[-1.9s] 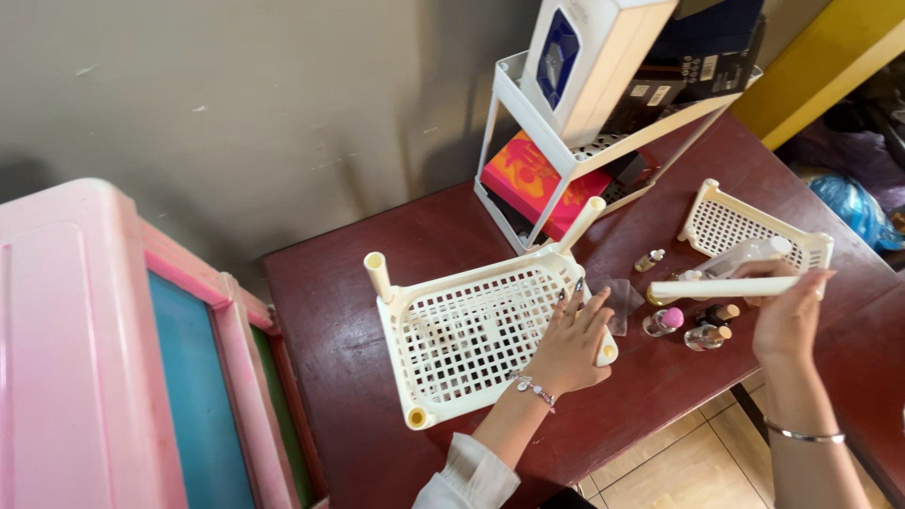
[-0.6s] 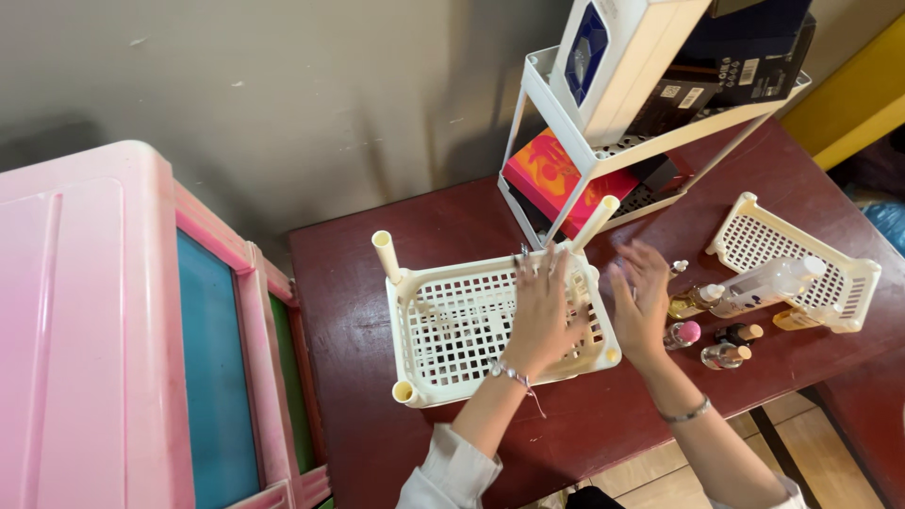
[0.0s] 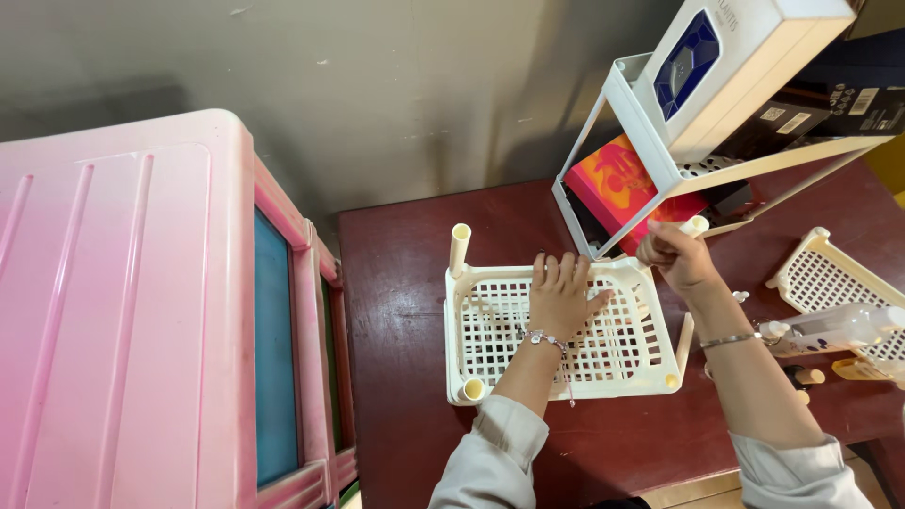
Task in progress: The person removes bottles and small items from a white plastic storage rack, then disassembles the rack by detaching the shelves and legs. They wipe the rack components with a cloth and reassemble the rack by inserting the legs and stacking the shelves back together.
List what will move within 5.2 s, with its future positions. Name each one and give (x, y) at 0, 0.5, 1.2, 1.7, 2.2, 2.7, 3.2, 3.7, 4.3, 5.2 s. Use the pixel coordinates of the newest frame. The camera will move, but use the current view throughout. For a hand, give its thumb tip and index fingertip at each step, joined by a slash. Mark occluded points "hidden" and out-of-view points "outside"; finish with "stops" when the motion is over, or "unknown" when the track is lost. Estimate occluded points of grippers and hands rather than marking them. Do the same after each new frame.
white plastic rack leg: (682, 236) (674, 239) (677, 243) (695, 239) (728, 249) (717, 319) (706, 333) (697, 335) (682, 337) (682, 337)
left hand: (608, 294)/(580, 258) (608, 294)/(580, 259) (612, 295)/(583, 257) (618, 297)/(589, 260) (617, 296)/(591, 263) (620, 297)/(593, 262) (622, 296)/(594, 259) (617, 407)/(606, 420) (475, 307)/(456, 248) (473, 309)/(465, 258)
right hand: (652, 214)/(675, 248) (651, 221)/(677, 250) (644, 226)/(672, 259) (692, 212)/(689, 257) (789, 212)/(736, 251) (705, 311)/(741, 304) (689, 337)/(702, 330) (642, 294)/(639, 277) (446, 221)/(457, 229) (444, 221)/(463, 246)

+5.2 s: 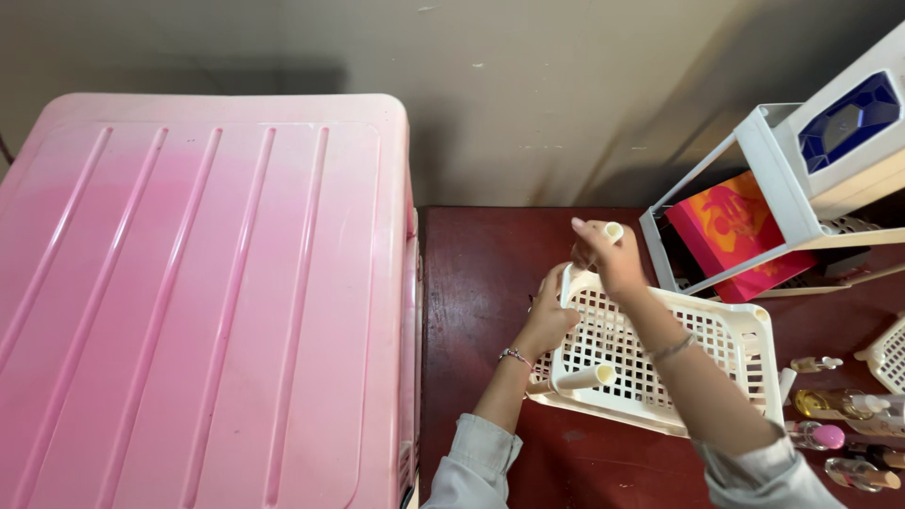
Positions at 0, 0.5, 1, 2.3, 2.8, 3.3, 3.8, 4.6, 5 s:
white plastic basket rack: (662, 355) (660, 356) (664, 356) (665, 361) (668, 364) (667, 364) (666, 361) (652, 357) (703, 356)
white plastic rack leg: (597, 249) (594, 251) (598, 249) (596, 252) (601, 259) (602, 260) (601, 263) (801, 258) (889, 375)
left hand: (575, 314)/(571, 264) (571, 317)/(570, 267) (575, 317)/(572, 264) (578, 321)/(572, 270) (579, 324)/(570, 271) (580, 323)/(570, 271) (577, 323)/(569, 270) (572, 311)/(568, 268) (673, 307)/(647, 259)
right hand: (577, 225)/(590, 251) (572, 231)/(588, 257) (579, 244)/(607, 256) (579, 241)/(596, 262) (574, 242)/(585, 263) (577, 244)/(583, 265) (591, 232)/(589, 261) (801, 249)/(790, 245) outside/(878, 365)

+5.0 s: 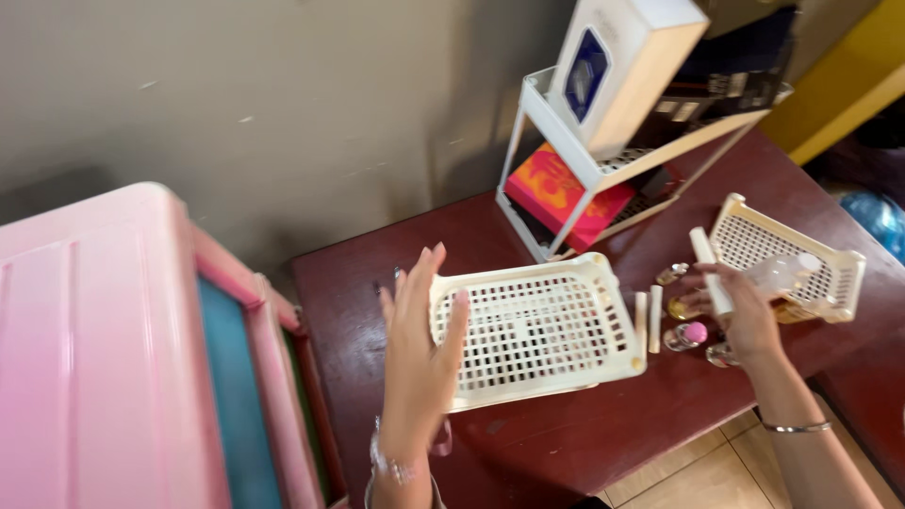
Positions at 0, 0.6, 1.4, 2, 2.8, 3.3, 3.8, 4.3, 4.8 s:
white plastic basket rack: (532, 331) (532, 331) (532, 331) (516, 317) (512, 319) (516, 315) (519, 312) (517, 312) (513, 319)
white plastic rack leg: (710, 270) (649, 297) (647, 339) stops
white plastic rack leg: (437, 392) (437, 392) (437, 392) (435, 374) (443, 353) (450, 347) (443, 353) (438, 353) (451, 347)
left hand: (461, 299)/(437, 258) (652, 307)/(653, 285) (603, 323)/(599, 306) (442, 349)/(437, 334) (470, 358)/(431, 313) (471, 351)/(446, 325) stops
right hand: (727, 269)/(698, 265) (629, 322)/(634, 296) (630, 310)/(622, 279) (412, 401)/(409, 379) (421, 334)/(436, 361) (434, 332)/(445, 353) (435, 345)/(451, 339) (445, 350)/(438, 346) (439, 351)/(462, 364)

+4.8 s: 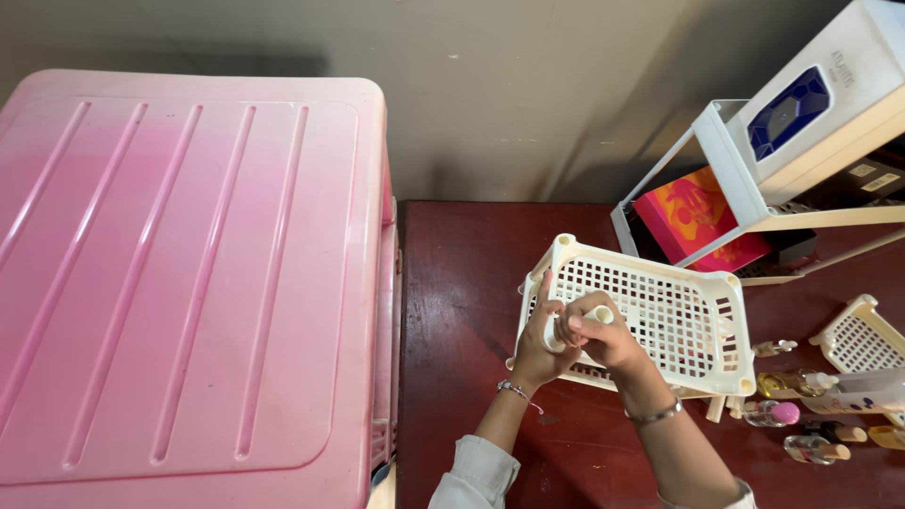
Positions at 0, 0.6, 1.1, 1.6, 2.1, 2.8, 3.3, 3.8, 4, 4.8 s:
white plastic rack leg: (585, 322) (589, 326) (586, 314) (582, 325) (735, 290) (746, 384) (746, 379) stops
left hand: (587, 341)/(564, 308) (590, 335)/(568, 310) (579, 339)/(569, 307) (578, 335)/(567, 307) (572, 338)/(566, 309) (557, 328)/(566, 319) (580, 340)/(546, 297) (550, 342)/(552, 341) (552, 343)/(551, 350) (561, 348)/(560, 343)
right hand: (574, 322)/(586, 343) (582, 322)/(574, 316) (575, 313)/(594, 332) (564, 308)/(575, 337) (764, 267)/(760, 261) (738, 389)/(746, 381) (774, 337)/(774, 328) (576, 348)/(551, 311) (576, 352)/(552, 319) (576, 352)/(540, 316)

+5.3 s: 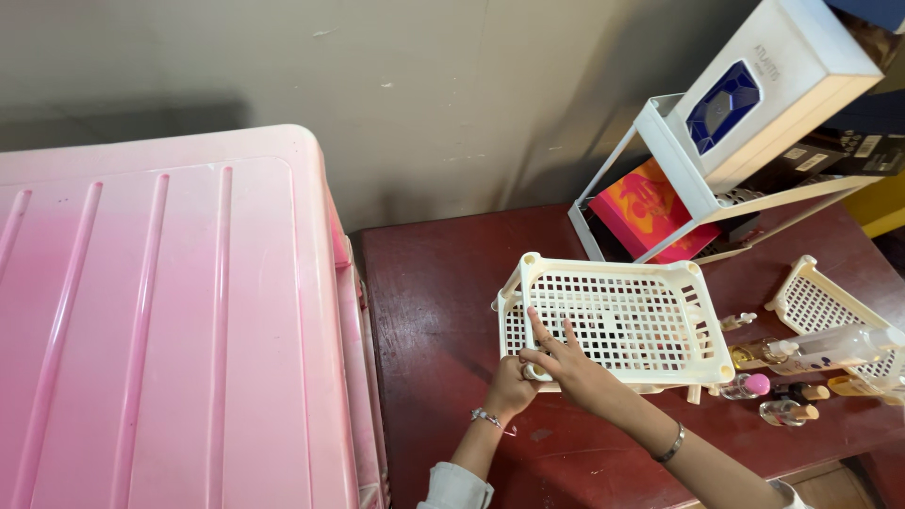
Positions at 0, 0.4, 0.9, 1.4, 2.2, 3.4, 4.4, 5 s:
white plastic basket rack: (622, 322) (623, 325) (622, 317) (573, 317) (556, 315) (563, 325) (561, 342) (544, 344)
left hand: (551, 373)/(551, 369) (545, 360)/(532, 364) (549, 378)/(509, 344) (676, 380)/(718, 362) (684, 377)/(698, 367) (701, 382)/(728, 371) (718, 309)/(684, 288) (687, 313)/(648, 319)
right hand: (558, 371)/(522, 352) (555, 365)/(523, 351) (666, 402)/(698, 391) (642, 381)/(634, 354) (611, 367)/(602, 346) (622, 369)/(626, 349) (625, 331)/(618, 308) (614, 314)/(603, 313)

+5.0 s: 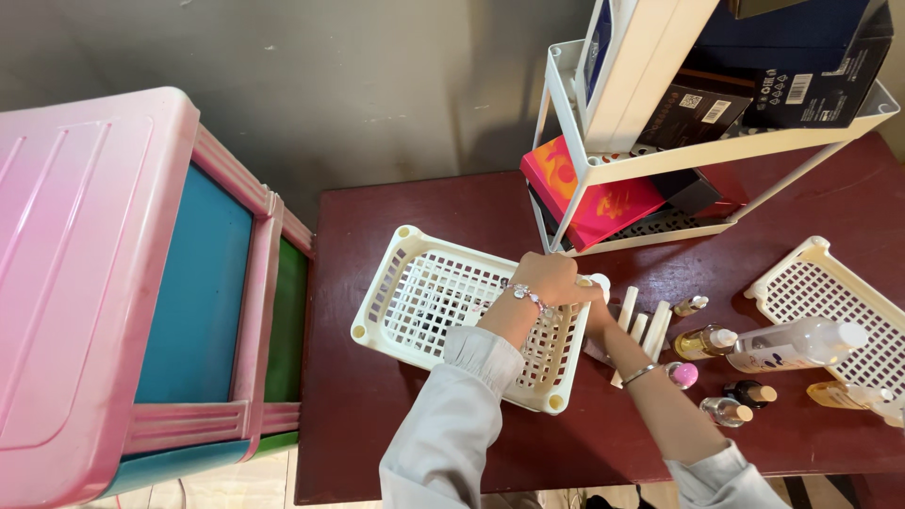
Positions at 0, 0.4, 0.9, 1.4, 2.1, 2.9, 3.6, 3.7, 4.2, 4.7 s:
white plastic basket rack: (474, 317) (475, 318) (473, 323) (483, 327) (483, 320) (486, 316) (457, 281) (457, 282) (471, 281) (479, 282)
left hand: (596, 292)/(563, 297) (597, 290)/(563, 290) (598, 289)/(569, 290) (607, 289)/(574, 296) (609, 278)/(574, 284) (353, 330)/(377, 320) (418, 380)/(417, 363) (427, 390)/(429, 372) (397, 293)/(403, 288) (409, 291)/(414, 298)
right hand: (564, 294)/(560, 293) (599, 285)/(565, 289) (563, 318)/(561, 299) (582, 306)/(566, 302) (575, 290)/(569, 284) (555, 355)/(575, 315) (527, 231)/(528, 203) (522, 227)/(526, 198) (357, 330)/(363, 280) (370, 319)/(371, 289)

